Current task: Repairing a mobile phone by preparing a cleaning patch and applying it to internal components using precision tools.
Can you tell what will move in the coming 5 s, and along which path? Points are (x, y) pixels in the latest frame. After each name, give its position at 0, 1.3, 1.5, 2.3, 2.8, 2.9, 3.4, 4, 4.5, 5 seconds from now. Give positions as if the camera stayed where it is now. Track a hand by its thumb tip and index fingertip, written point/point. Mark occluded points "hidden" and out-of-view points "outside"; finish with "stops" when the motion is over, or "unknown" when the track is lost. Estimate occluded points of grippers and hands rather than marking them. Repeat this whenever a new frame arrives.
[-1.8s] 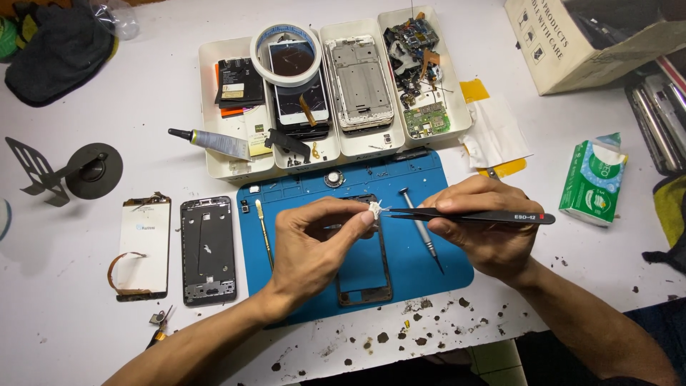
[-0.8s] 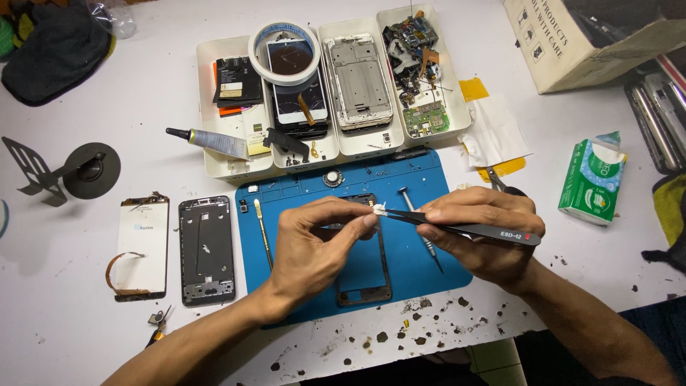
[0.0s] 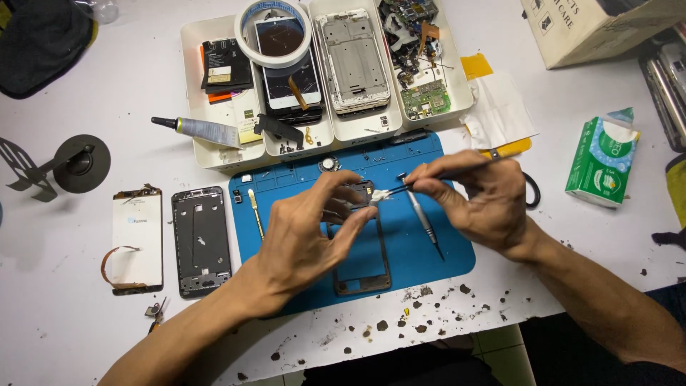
black ESD tweezers: (456, 169) (423, 172) (409, 202) (391, 209) (389, 211) (395, 211) (395, 210) (393, 206) (394, 222) (388, 214)
small white tissue wad: (379, 196) (362, 201) (349, 212) (337, 204) (336, 205) (341, 206) (341, 206) (337, 204) (336, 213) (330, 209)
black phone midframe with battery opening: (359, 239) (358, 231) (357, 231) (362, 224) (362, 225) (363, 226) (362, 225) (362, 225) (364, 231) (367, 226)
left hand: (368, 207)/(360, 182) (339, 246)/(317, 199) (321, 261)/(308, 199) (338, 257)/(320, 207) (336, 256)/(320, 207) (336, 256)/(321, 207) (336, 256)/(321, 206) (333, 255)/(322, 203) (328, 251)/(333, 247) (327, 252)/(332, 249)
right hand: (414, 180)/(418, 176) (393, 186)/(394, 179) (376, 209)/(380, 201) (368, 209)/(358, 212) (365, 211)/(355, 214) (370, 210)/(359, 212) (371, 209)/(361, 211) (370, 207)/(360, 206) (375, 213)/(359, 211) (367, 211)/(356, 214)

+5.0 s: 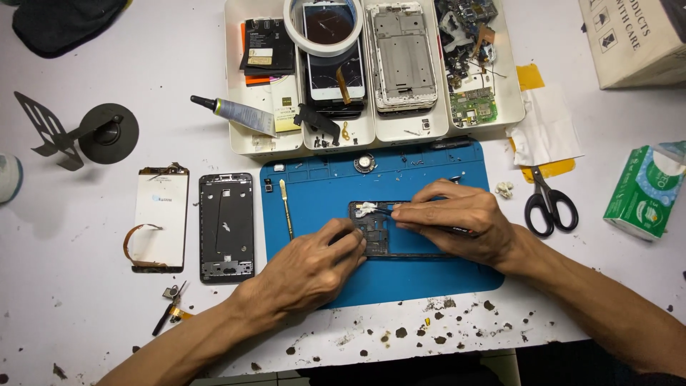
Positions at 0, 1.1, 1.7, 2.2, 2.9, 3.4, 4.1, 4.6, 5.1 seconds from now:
black ESD tweezers: (427, 222) (422, 225) (413, 226) (423, 224) (415, 222) (424, 219) (423, 218) (416, 225) (415, 224)
right hand: (404, 216)/(393, 218) (400, 219)/(389, 221) (390, 219)/(380, 220) (399, 215)/(390, 217) (393, 216)/(383, 218) (397, 210)/(390, 212) (398, 209)/(390, 211) (388, 217)/(380, 218) (387, 216)/(379, 217)

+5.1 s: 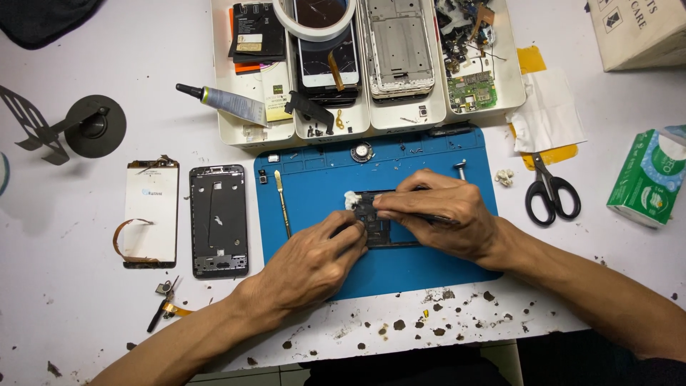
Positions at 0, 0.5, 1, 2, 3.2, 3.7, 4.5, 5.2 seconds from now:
black ESD tweezers: (412, 213) (410, 211) (411, 211) (412, 203) (433, 185) (436, 185) (430, 186) (437, 181)
left hand: (358, 237)/(361, 239) (358, 237)/(361, 240) (361, 236)/(365, 238) (360, 238)/(363, 238) (352, 217)/(357, 201) (344, 207)/(354, 206) (339, 207)/(356, 211) (351, 209)/(358, 211)
right hand: (383, 206)/(374, 207) (383, 205)/(374, 206) (385, 204)/(376, 207) (383, 198)/(374, 197) (400, 190)/(394, 187) (406, 191)/(399, 186) (404, 195)/(394, 181) (413, 188)/(418, 179)

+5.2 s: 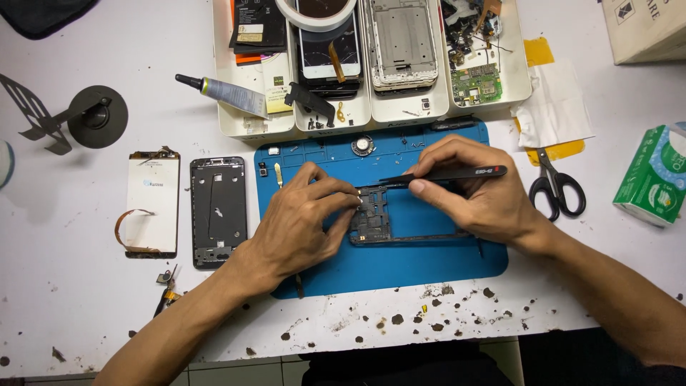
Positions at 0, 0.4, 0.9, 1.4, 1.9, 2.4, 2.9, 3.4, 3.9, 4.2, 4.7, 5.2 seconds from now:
black ESD tweezers: (437, 176) (437, 173) (445, 174) (440, 177) (439, 182) (432, 182) (435, 181) (436, 183) (439, 182) (440, 185) (432, 160) (438, 174)
left hand: (350, 203)/(357, 205) (348, 200)/(359, 202) (349, 203)/(361, 203) (352, 203)/(362, 200) (352, 198)/(365, 195) (351, 197)/(359, 185) (349, 198)/(355, 188) (357, 200)/(361, 195) (363, 208)/(367, 205) (361, 206)/(367, 205) (363, 206)/(369, 207) (357, 200)/(357, 194)
right hand: (413, 183)/(418, 173) (417, 182)/(423, 158) (419, 182)/(424, 162) (420, 180)/(416, 170) (416, 183)/(408, 170) (414, 181)/(399, 173) (413, 181)/(398, 172) (418, 183)/(402, 170) (428, 176)/(404, 172) (425, 177)/(400, 172) (423, 165)/(412, 157) (420, 177)/(413, 152)

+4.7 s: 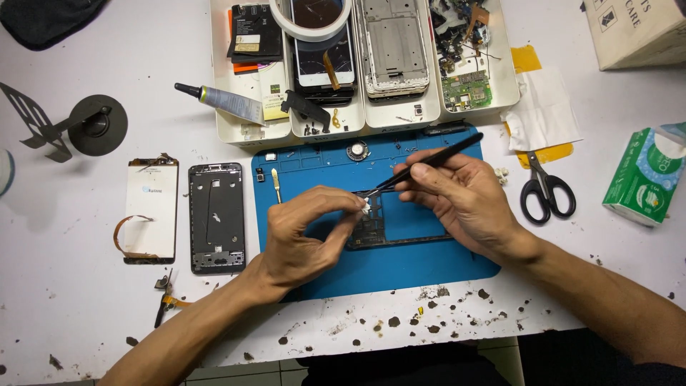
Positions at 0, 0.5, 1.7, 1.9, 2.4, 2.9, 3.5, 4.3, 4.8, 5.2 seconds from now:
black ESD tweezers: (424, 164) (430, 177) (435, 200) (436, 202) (434, 197) (433, 195) (433, 201) (398, 204) (397, 208) (393, 205)
small white tissue wad: (366, 206) (357, 200) (353, 200) (354, 202) (356, 206) (354, 209) (356, 209) (343, 194) (339, 197) (337, 197)
left hand: (357, 209)/(363, 210) (351, 203)/(351, 197) (345, 203)/(346, 194) (345, 205)/(349, 197) (349, 210)/(348, 201) (349, 211)/(336, 187) (349, 209)/(339, 182) (347, 248)/(357, 239) stops
right hand: (416, 169)/(405, 161) (412, 180)/(405, 157) (412, 211)/(409, 195) (410, 215)/(409, 199) (408, 207)/(403, 193) (407, 204)/(394, 189) (400, 204)/(391, 197) (374, 203)/(361, 204) (371, 207)/(358, 205) (371, 200)/(358, 197)

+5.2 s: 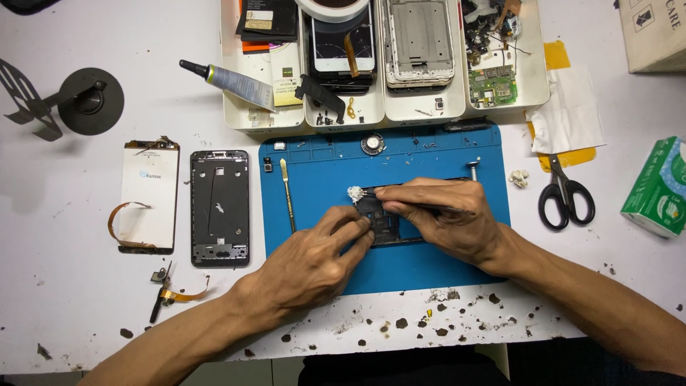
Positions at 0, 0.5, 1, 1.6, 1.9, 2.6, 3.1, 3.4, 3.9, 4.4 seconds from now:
black ESD tweezers: (414, 205) (435, 179) (422, 191) (424, 191) (423, 194) (427, 186) (421, 192) stops
right hand: (391, 198)/(377, 194) (404, 181)/(391, 178) (394, 190)/(380, 186) (395, 188)/(382, 184) (394, 190)/(381, 187) (396, 185)/(383, 182) (392, 197)/(384, 187) stops

